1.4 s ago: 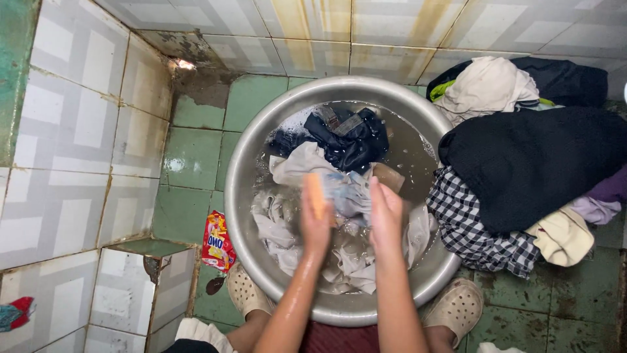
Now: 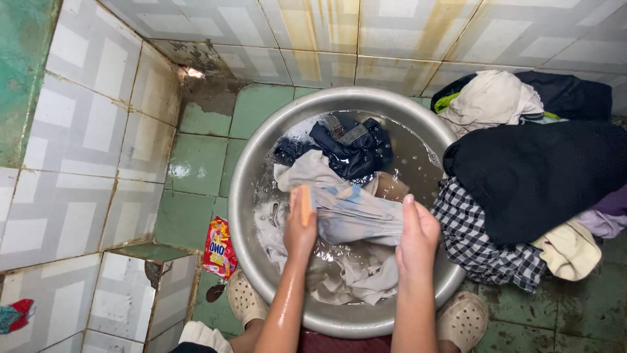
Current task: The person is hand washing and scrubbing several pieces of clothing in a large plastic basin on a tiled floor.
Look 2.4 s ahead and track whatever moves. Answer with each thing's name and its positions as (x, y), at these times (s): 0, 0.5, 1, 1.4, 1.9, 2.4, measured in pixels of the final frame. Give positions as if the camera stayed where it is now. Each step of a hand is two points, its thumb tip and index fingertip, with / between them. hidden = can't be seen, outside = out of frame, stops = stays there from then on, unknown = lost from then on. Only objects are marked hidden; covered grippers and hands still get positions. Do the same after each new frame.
orange scrub brush: (306, 204) (309, 200) (298, 203) (330, 205) (319, 204) (326, 206)
left hand: (319, 212)/(301, 192) (321, 207)/(305, 185) (309, 208)/(295, 187) (338, 220)/(332, 199) stops
right hand: (407, 195)/(392, 199) (418, 195)/(403, 194) (405, 194)/(391, 192) (401, 196)/(387, 195) (396, 198)/(381, 199) (394, 196)/(382, 201)

